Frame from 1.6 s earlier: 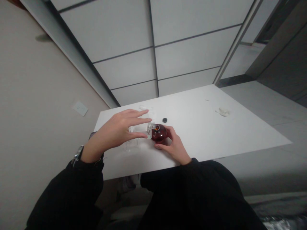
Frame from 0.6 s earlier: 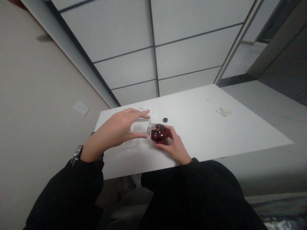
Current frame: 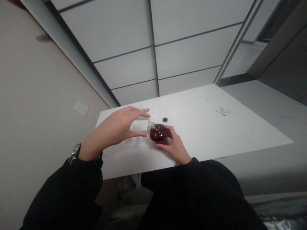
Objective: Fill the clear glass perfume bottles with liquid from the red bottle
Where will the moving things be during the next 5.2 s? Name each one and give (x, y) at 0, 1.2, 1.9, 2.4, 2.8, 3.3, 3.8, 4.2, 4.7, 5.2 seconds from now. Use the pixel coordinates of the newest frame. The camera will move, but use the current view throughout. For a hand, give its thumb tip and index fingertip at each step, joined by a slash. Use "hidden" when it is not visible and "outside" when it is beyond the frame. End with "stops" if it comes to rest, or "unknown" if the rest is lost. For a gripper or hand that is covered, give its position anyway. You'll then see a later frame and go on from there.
clear glass perfume bottle: (140, 127) (140, 126) (140, 125) (141, 125) (142, 125) (144, 124) (146, 124) (147, 124) (151, 125) (152, 125)
left hand: (147, 134)/(149, 117) (146, 135)/(150, 117) (146, 134)/(151, 115) (148, 134)/(152, 116) (149, 134)/(153, 116) (151, 133)/(155, 115) (151, 133)/(156, 116) (148, 134)/(156, 117) (151, 133)/(157, 119) (151, 133)/(157, 119)

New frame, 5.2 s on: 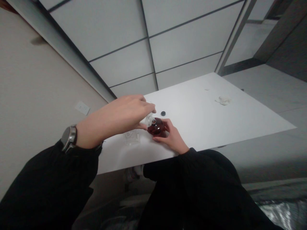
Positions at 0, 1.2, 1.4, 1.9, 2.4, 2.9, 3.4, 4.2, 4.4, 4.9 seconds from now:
clear glass perfume bottle: (146, 119) (150, 120) (151, 119) (152, 119) (152, 119) (154, 119) (157, 120) (149, 115) (144, 113) (135, 113)
left hand: (145, 126)/(151, 113) (156, 127)/(159, 117) (158, 128)/(161, 119) (158, 126)/(167, 111) (157, 126)/(172, 107) (161, 126)/(176, 105) (162, 127)/(180, 107) (157, 128)/(169, 102) (152, 127)/(158, 103) (140, 122)/(136, 100)

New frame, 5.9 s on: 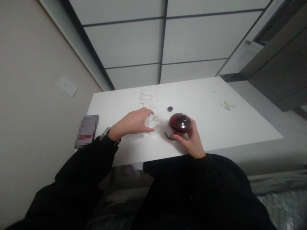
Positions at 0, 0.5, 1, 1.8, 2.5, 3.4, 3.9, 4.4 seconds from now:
dark red bottle: (178, 127) (180, 127) (176, 123) (175, 127) (176, 134) (175, 136) (170, 141) (166, 140)
clear glass perfume bottle: (136, 135) (136, 135) (136, 128) (137, 129) (139, 130) (140, 128) (135, 137) (145, 140)
left hand: (154, 130)/(154, 115) (141, 139)/(123, 118) (141, 136)/(130, 120) (141, 135)/(130, 120) (142, 137)/(132, 123) (143, 135)/(135, 120) (140, 145)/(130, 131) (147, 152)/(135, 131)
right hand: (171, 134)/(181, 116) (171, 137)/(181, 118) (168, 138)/(177, 124) (169, 139)/(178, 120) (168, 144)/(175, 126) (169, 146)/(168, 128) (166, 153)/(169, 133) (166, 155)/(165, 128)

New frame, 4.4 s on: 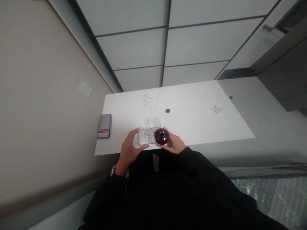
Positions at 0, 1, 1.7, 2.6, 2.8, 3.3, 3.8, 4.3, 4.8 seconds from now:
left hand: (147, 144)/(140, 129) (145, 141)/(142, 125) (146, 142)/(147, 125) (147, 141)/(151, 123) stops

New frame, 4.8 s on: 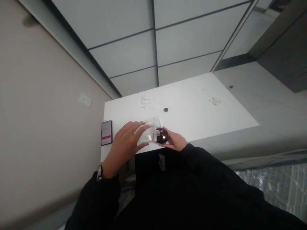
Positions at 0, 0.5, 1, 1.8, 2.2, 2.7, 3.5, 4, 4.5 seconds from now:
clear glass perfume bottle: (146, 134) (147, 134) (149, 133) (150, 133) (151, 133) (152, 133) (153, 132) (155, 131) (156, 131)
left hand: (146, 142)/(149, 126) (146, 143)/(149, 127) (147, 143)/(150, 127) (149, 141)/(152, 125) (150, 141)/(153, 125) (149, 139)/(154, 125) (149, 139)/(156, 125) (150, 138)/(157, 124) (151, 138)/(160, 124)

